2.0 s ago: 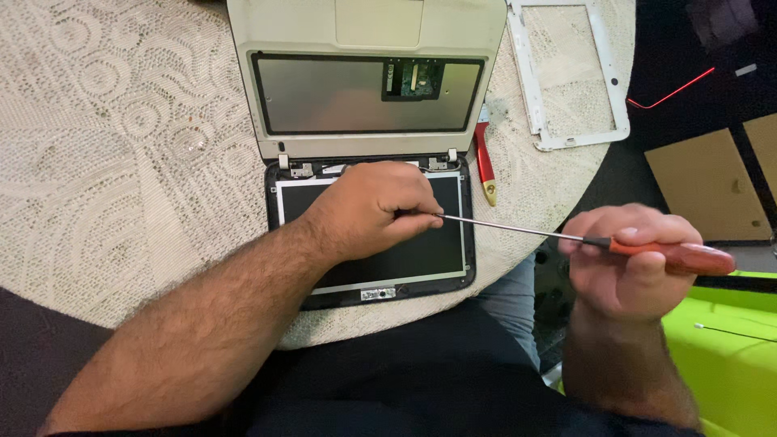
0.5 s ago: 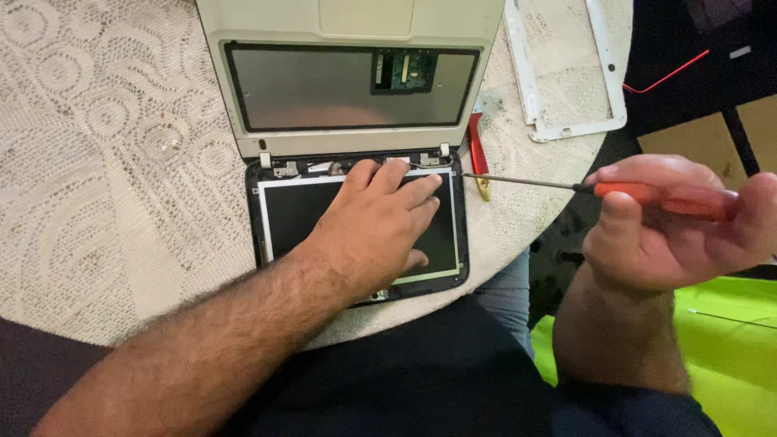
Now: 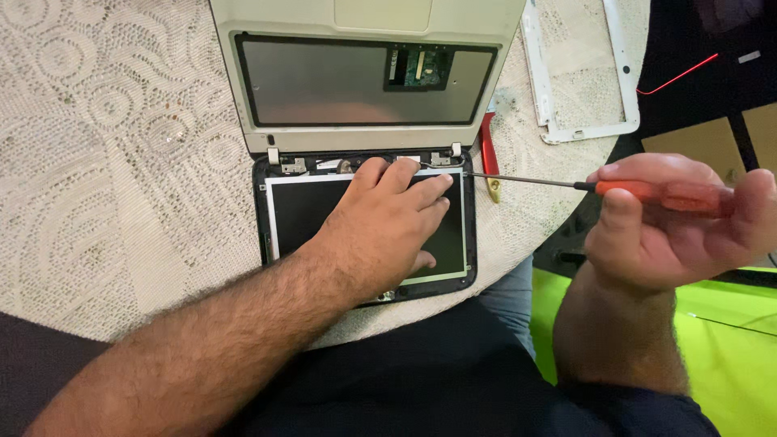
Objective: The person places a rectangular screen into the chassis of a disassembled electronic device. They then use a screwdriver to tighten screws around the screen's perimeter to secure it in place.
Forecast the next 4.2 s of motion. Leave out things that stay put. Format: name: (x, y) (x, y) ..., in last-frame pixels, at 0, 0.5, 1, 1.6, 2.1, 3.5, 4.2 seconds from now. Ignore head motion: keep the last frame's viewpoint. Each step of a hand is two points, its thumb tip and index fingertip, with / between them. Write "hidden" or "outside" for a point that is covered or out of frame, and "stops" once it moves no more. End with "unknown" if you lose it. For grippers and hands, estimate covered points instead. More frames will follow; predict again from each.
orange-handled screwdriver: (606, 187) (605, 186) (603, 185) (598, 183) (593, 169) (574, 146) (581, 136)
right hand: (618, 189)/(767, 180) (617, 186)/(763, 178) (616, 184)/(763, 175) (612, 179)/(759, 166) (647, 187)/(755, 142) (666, 125)/(687, 100) (656, 105)/(697, 93)

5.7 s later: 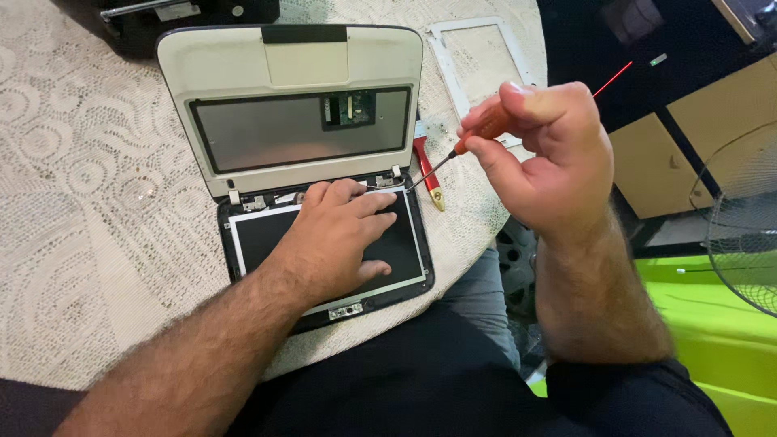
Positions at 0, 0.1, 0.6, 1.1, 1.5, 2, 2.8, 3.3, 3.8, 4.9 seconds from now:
orange-handled screwdriver: (463, 146) (463, 149) (465, 153) (586, 133) (547, 129) (535, 127) (556, 128) (559, 129) (596, 152) (552, 178)
left hand: (386, 274)/(392, 220) (387, 275)/(393, 221) (387, 275)/(394, 219) (386, 270)/(392, 221) (386, 264)/(389, 218) (386, 265)/(389, 218) (385, 264)/(389, 217) (386, 264)/(388, 216) (392, 235)/(391, 190) (392, 227)/(387, 230)
right hand: (471, 137)/(506, 100) (469, 141)/(512, 112) (472, 148)/(517, 114) (616, 125)/(678, 113) (570, 128)/(613, 115) (554, 125)/(592, 111) (582, 123)/(625, 109) (587, 124)/(630, 112) (635, 142)/(680, 121) (587, 166)/(638, 144)

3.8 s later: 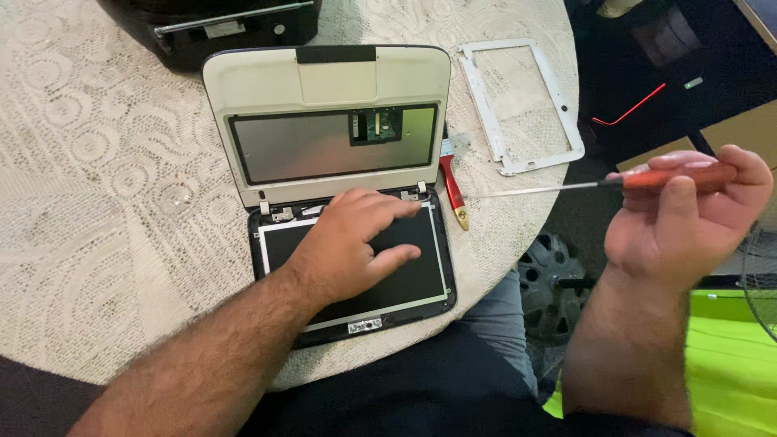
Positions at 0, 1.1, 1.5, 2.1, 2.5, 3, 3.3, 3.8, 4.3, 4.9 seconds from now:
orange-handled screwdriver: (631, 182) (584, 207) (582, 215) (570, 238) (570, 241) (603, 250) (608, 246) (485, 288) (302, 364) (287, 354)
disassembled white laptop: (342, 192) (342, 192) (342, 192) (342, 192) (342, 192) (342, 192) (342, 192) (345, 203) (330, 214) (297, 237)
tiny metal screw: hidden (418, 238) (419, 242) (418, 253) (416, 254) (430, 264) (432, 272) (325, 341) (200, 405) (197, 396)
left hand: (417, 255)/(418, 209) (418, 246)/(412, 249) (419, 250)/(417, 247) (421, 259)/(412, 257) (425, 271)/(423, 243) (383, 238)/(390, 229) (263, 327)/(267, 315) (294, 349)/(272, 313) (291, 358)/(273, 323) (291, 358)/(270, 326)
right hand: (674, 174)/(725, 156) (623, 197)/(679, 178) (621, 203)/(680, 186) (615, 256)/(686, 218) (614, 259)/(686, 221) (656, 268)/(724, 224) (666, 266)/(643, 221) (544, 296)/(589, 238) (349, 362)/(338, 352) (333, 350)/(311, 333)

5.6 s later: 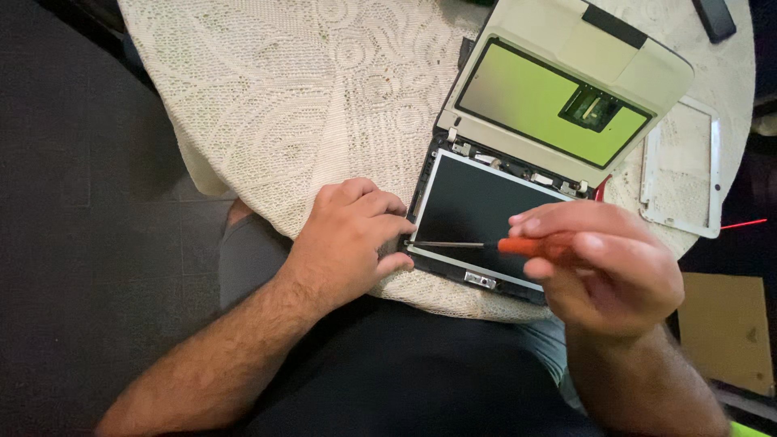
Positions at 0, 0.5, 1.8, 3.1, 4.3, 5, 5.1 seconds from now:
orange-handled screwdriver: (509, 245) (471, 255) (464, 268) (460, 249) (457, 270) (566, 304) (559, 303)
tiny metal screw: (409, 243) (409, 252) (420, 258) (397, 255) hidden hidden hidden
left hand: (411, 270)/(410, 231) (410, 272)/(405, 236) (409, 270)/(402, 234) (410, 271)/(390, 241) (411, 263)/(406, 232) (397, 266)/(400, 233) (394, 268)/(394, 233)
right hand: (534, 268)/(583, 236) (464, 303)/(521, 255) (446, 313)/(493, 279) (492, 271)/(516, 253) (444, 292)/(441, 283) (541, 294)/(558, 310) (539, 293)/(551, 306)

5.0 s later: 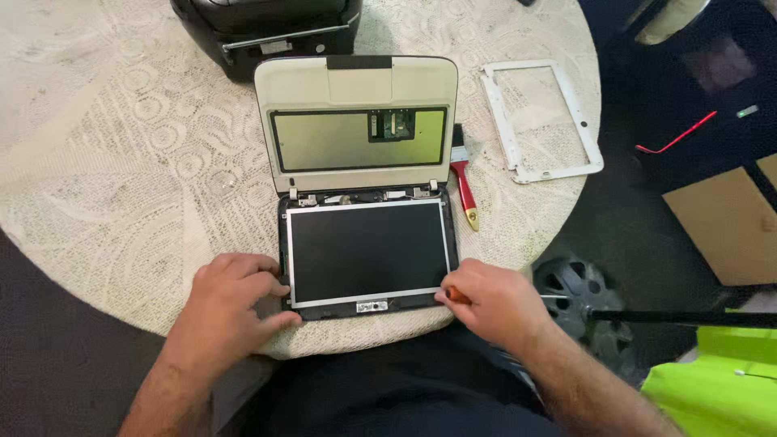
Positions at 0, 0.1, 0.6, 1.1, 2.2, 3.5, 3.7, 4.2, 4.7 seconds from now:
orange-handled screwdriver: (467, 295) (462, 296) (459, 300) (455, 292) (617, 231) (597, 193) (621, 209) (585, 210) (579, 212)
left hand: (295, 325)/(285, 295) (292, 328)/(285, 296) (251, 92)/(264, 95) (234, 106)/(236, 94) (227, 200)/(198, 187) (405, 249)/(411, 232) (417, 239)/(423, 203) (414, 236)/(428, 209) (415, 224)/(421, 222)
right hand: (443, 294)/(463, 303) (440, 295)/(456, 302) (438, 293)/(449, 298) (441, 289)/(442, 289) (626, 247)/(654, 230) (629, 193)/(651, 183) (682, 217)/(681, 193) (642, 204)/(628, 189) (641, 208)/(623, 191)

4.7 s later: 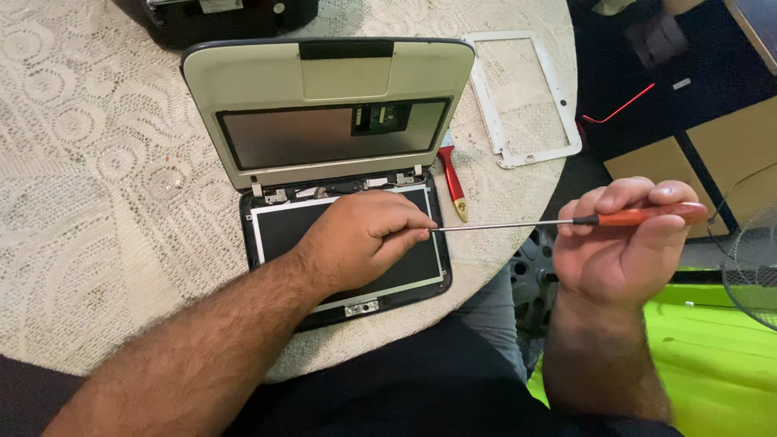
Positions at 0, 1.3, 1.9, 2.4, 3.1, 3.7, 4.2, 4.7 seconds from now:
orange-handled screwdriver: (607, 218) (580, 270) (596, 282) (555, 278) (544, 275) (521, 284) (503, 285) (517, 284)
tiny metal screw: (433, 228) (427, 260) (464, 271) (454, 269) stops
left hand: (427, 233)/(431, 229) (424, 266)/(421, 266) (407, 285)/(425, 261) (403, 288)/(407, 283) (404, 287)/(411, 281) (401, 285)/(413, 283) (408, 291)/(424, 278) (401, 291)/(413, 282)
right hand: (681, 220)/(653, 197) (615, 289)/(718, 259) (627, 292)/(724, 277) (580, 287)/(650, 272) (570, 284)/(635, 266) (530, 321)/(562, 283) (551, 310)/(539, 288) (516, 314)/(562, 295)

